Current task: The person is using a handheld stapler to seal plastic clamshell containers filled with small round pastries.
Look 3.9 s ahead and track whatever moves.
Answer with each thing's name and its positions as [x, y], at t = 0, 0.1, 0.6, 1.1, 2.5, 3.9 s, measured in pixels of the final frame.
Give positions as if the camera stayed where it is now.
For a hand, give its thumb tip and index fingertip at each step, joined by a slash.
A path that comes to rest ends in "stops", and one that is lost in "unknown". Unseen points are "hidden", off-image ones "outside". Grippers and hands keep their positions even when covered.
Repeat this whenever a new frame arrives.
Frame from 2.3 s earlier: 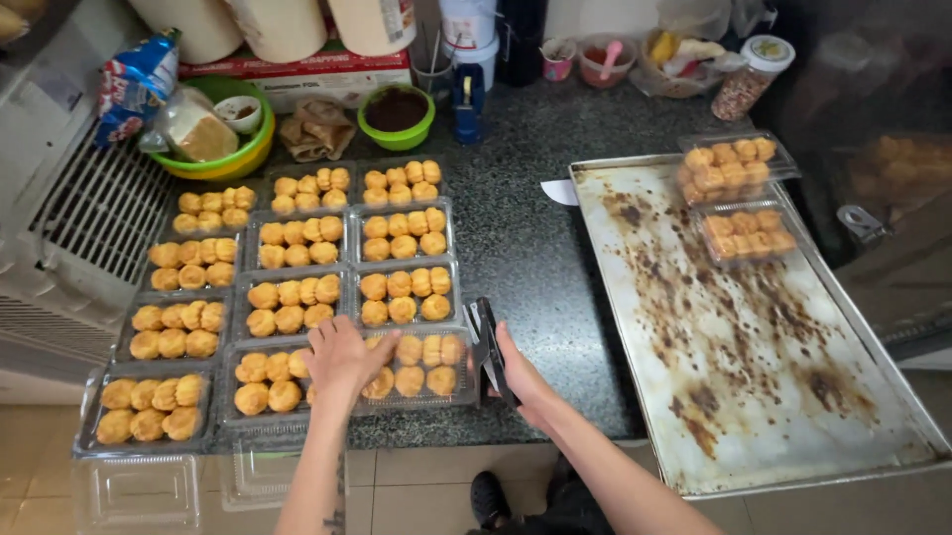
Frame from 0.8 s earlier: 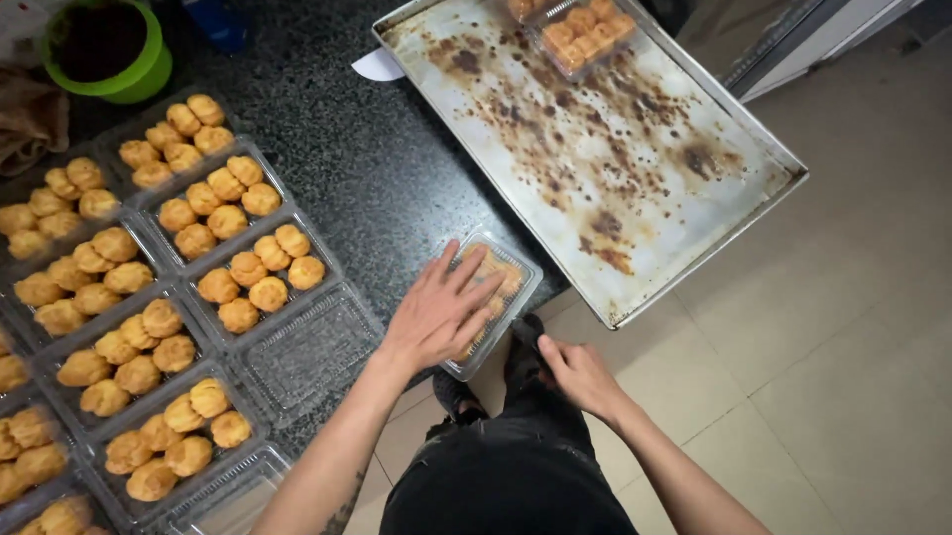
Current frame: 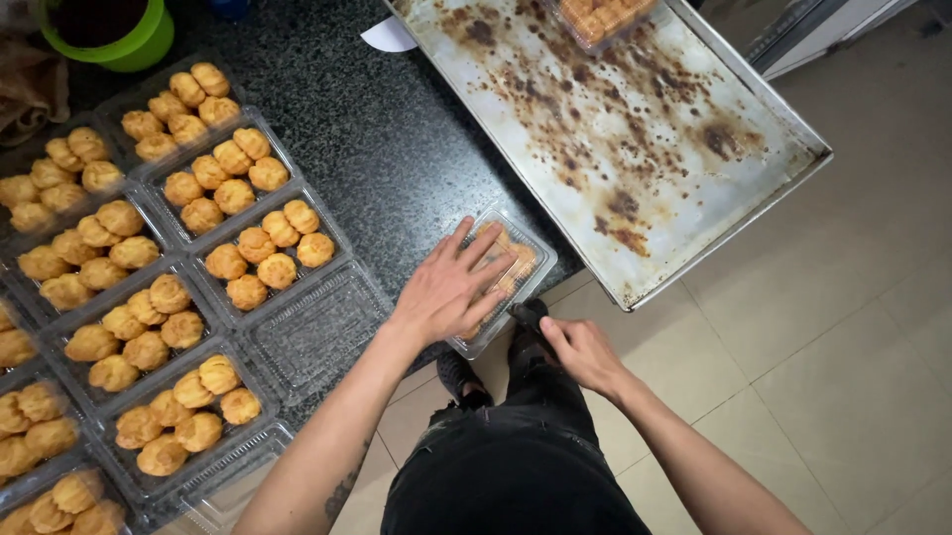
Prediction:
black handheld stapler: [535, 327] [535, 326] [530, 324] [564, 330] [509, 326] [584, 334]
clear clamshell box of pastries: [495, 279] [495, 279] [495, 278] [456, 248] [456, 245] [468, 298]
left hand: [505, 295]/[516, 257] [506, 296]/[515, 258] [508, 297]/[514, 259] [451, 302]/[416, 281] [481, 314]/[485, 320] [535, 279]/[533, 266]
right hand: [547, 317]/[555, 359] [546, 318]/[554, 360] [540, 320]/[554, 361] [573, 312]/[564, 365] [515, 317]/[530, 364] [599, 313]/[585, 366]

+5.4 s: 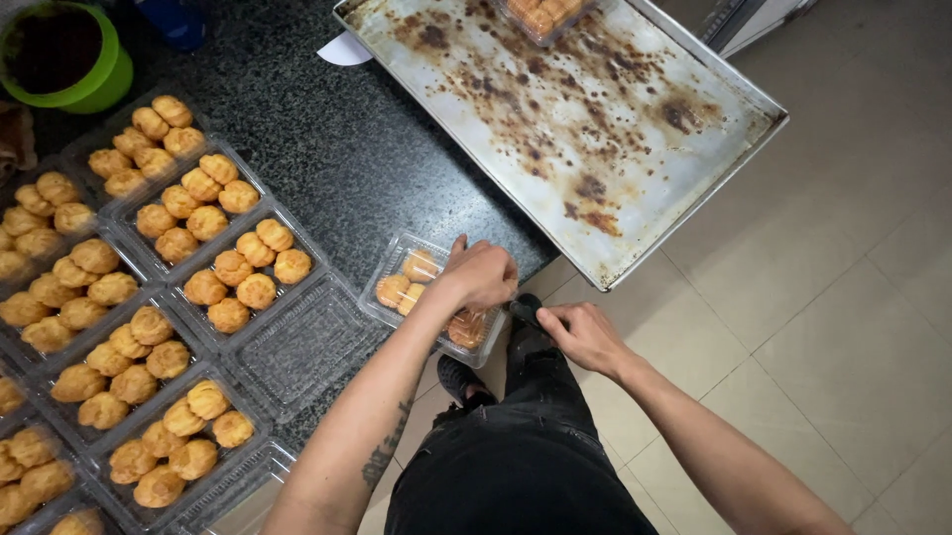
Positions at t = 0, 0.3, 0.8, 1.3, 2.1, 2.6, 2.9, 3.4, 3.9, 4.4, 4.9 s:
black handheld stapler: [533, 317] [531, 317] [545, 322] [516, 275] [495, 246] [476, 219] [546, 137] outside outside [633, 52] [479, 181]
clear clamshell box of pastries: [436, 299] [436, 299] [436, 293] [435, 296] [438, 264] [424, 268] [442, 157] outside stops
left hand: [514, 285]/[512, 294] [514, 286]/[512, 294] [489, 249]/[490, 235] [408, 333]/[406, 339] [412, 307]/[397, 312] [419, 321]/[410, 330] [431, 205]/[411, 212] outside/[518, 12] outside/[517, 6] [430, 137]/[425, 145] [376, 335]/[348, 322]
right hand: [537, 308]/[557, 343] [537, 307]/[557, 344] [560, 298]/[544, 335] [532, 253]/[506, 281] [508, 222]/[485, 247] [496, 192]/[463, 242] [575, 103]/[522, 123] outside outside [665, 27]/[604, 59] [497, 141]/[453, 198]

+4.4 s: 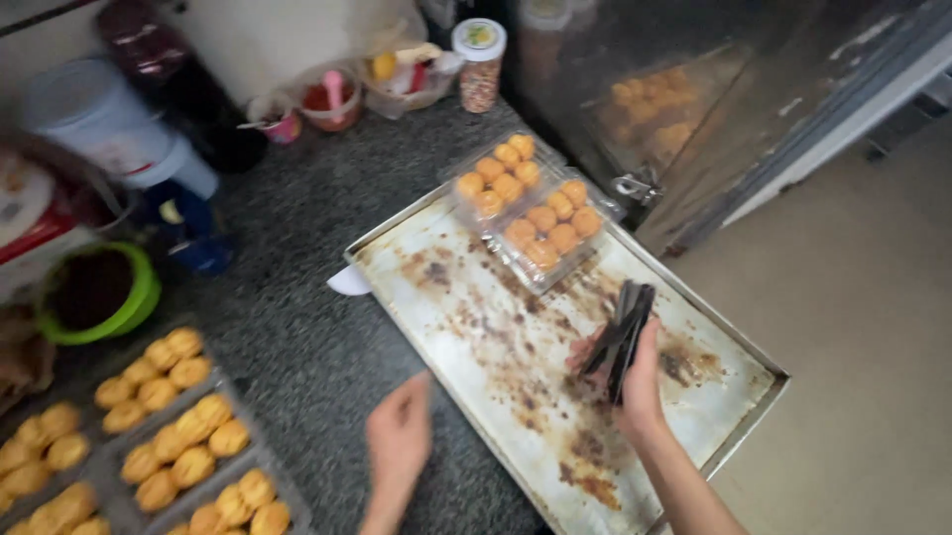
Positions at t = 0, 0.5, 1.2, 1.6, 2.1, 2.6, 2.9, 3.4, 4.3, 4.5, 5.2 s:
black handheld stapler: [622, 339] [461, 472] outside outside outside outside outside outside outside stops
clear clamshell box of pastries: [235, 511] [235, 511] outside outside outside outside outside outside stops
left hand: [420, 391]/[416, 392] outside outside outside outside outside outside/[317, 531] outside outside stops
right hand: [652, 323]/[593, 338] [481, 435]/[434, 484] [468, 503]/outside [495, 513]/outside outside outside outside outside outside stops

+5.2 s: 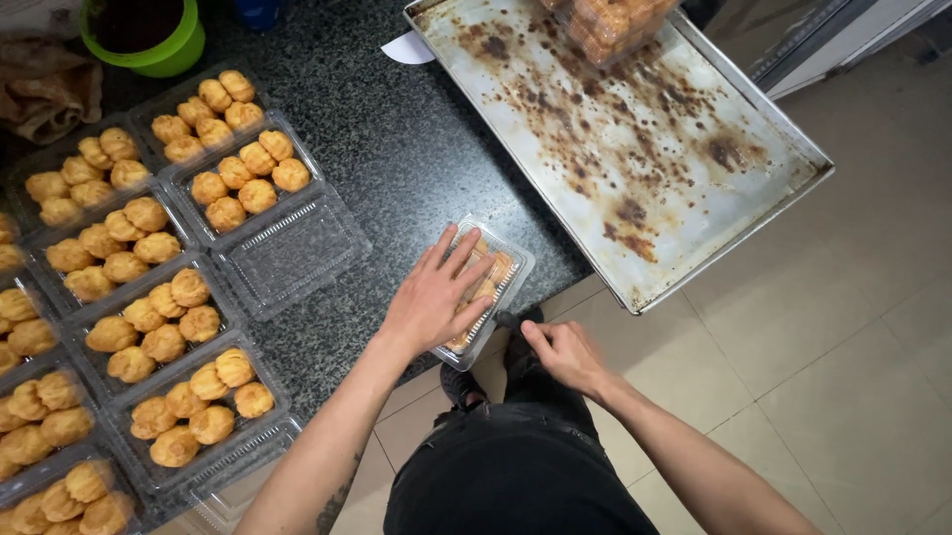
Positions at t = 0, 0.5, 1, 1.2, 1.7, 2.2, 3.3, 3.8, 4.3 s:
black handheld stapler: [521, 328] [563, 328] [544, 336] [529, 331] [520, 332] [516, 332] [547, 329] [520, 338] [511, 334]
clear clamshell box of pastries: [478, 293] [460, 265] [460, 262] [459, 261] [460, 258] [460, 258] [409, 307] [410, 316] [409, 317]
left hand: [493, 303]/[494, 261] [453, 293]/[408, 261] [494, 324]/[496, 335] [495, 323]/[498, 334] [491, 323]/[496, 333] [491, 324]/[495, 334] [460, 254]/[454, 259] [485, 295]/[483, 300] [488, 298]/[484, 307]
right hand: [526, 323]/[542, 361] [569, 309]/[563, 362] [553, 320]/[555, 370] [543, 320]/[553, 365] [532, 322]/[546, 364] [525, 323]/[542, 368] [553, 309]/[554, 361] [529, 327]/[542, 366] [516, 326]/[531, 359]

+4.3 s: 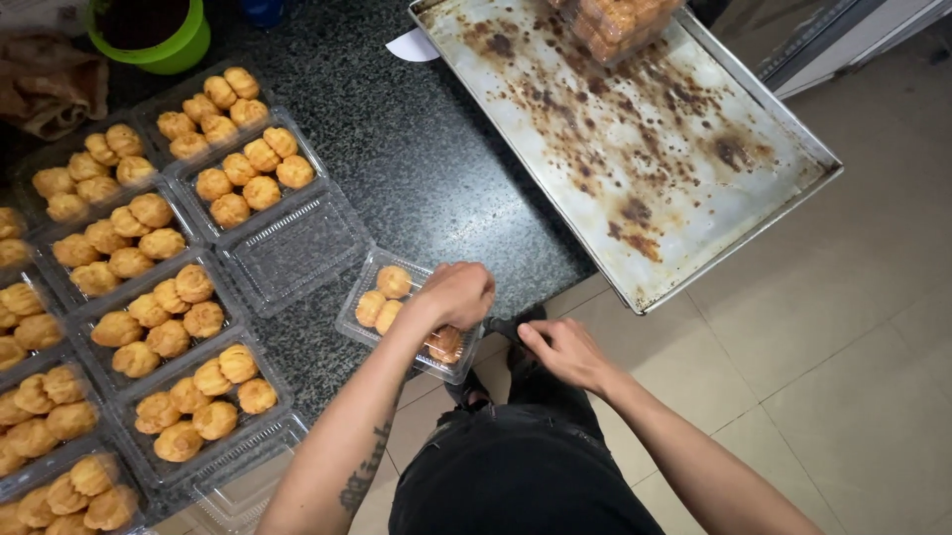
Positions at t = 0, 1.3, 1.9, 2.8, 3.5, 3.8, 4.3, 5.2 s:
black handheld stapler: [513, 333] [522, 300] [707, 196] [771, 152] [713, 161] [622, 178] [554, 245] [536, 283]
clear clamshell box of pastries: [412, 315] [422, 307] [573, 181] [676, 84] stops
clear clamshell box of pastries: [254, 177] [254, 177] [254, 177] [254, 177] [254, 177] [254, 177] [271, 186] [384, 292]
left hand: [491, 297]/[487, 306] [371, 310]/[355, 306] [536, 203]/[511, 199] [654, 92]/[620, 104] [480, 175]/[467, 163] [343, 297]/[327, 260] [287, 244]/[288, 223] [303, 285]/[259, 263]
right hand: [519, 325]/[534, 358] [536, 274]/[492, 306] [744, 177]/[672, 191] [817, 134]/[734, 136] [749, 143]/[680, 161] [655, 150]/[590, 190] [578, 210]/[524, 260] [562, 255]/[510, 294]

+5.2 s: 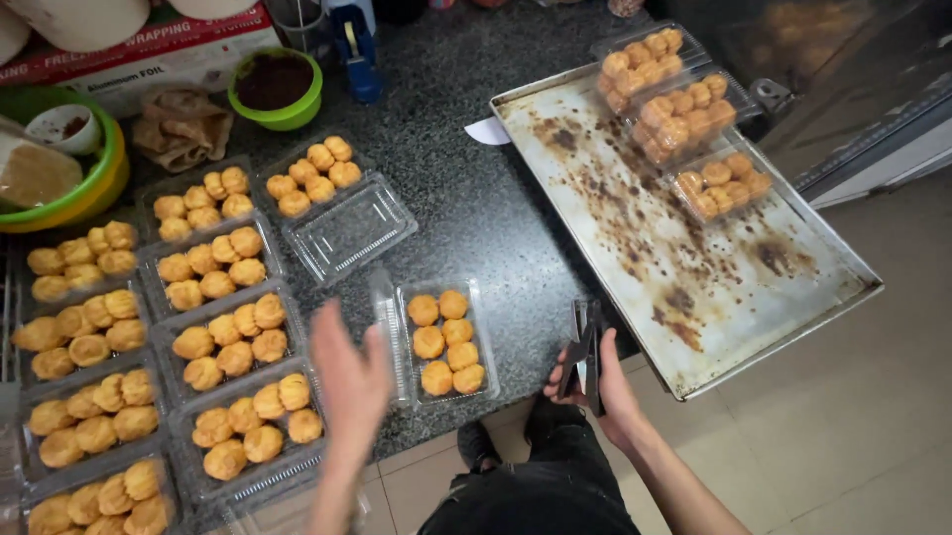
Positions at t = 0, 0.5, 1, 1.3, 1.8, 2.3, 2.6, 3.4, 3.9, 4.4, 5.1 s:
black handheld stapler: [585, 354] [600, 401] [564, 405] [555, 400] [547, 397] [584, 397] [594, 407] [564, 401] [557, 398] [557, 400] [598, 399]
clear clamshell box of pastries: [445, 342] [463, 340] [509, 355] [510, 356] [509, 355] [500, 332] [502, 322] [502, 320] [506, 317] [505, 319] [469, 352]
left hand: [376, 325]/[339, 299] [479, 330]/[466, 297] [530, 362]/[527, 323] [532, 364]/[530, 324] [531, 363]/[529, 325] [509, 335]/[485, 296] [503, 387]/[486, 373] [526, 384]/[530, 396] [525, 384]/[528, 397] [519, 384]/[518, 397] [505, 305]/[495, 303]
right hand: [612, 330]/[557, 361] [624, 372]/[577, 409] [569, 391]/[576, 434] [563, 389]/[573, 431] [556, 388]/[572, 431] [596, 377]/[580, 433] [603, 384]/[593, 442] [577, 391]/[580, 436] [566, 387]/[579, 436] [569, 389]/[578, 438] [607, 378]/[600, 438]

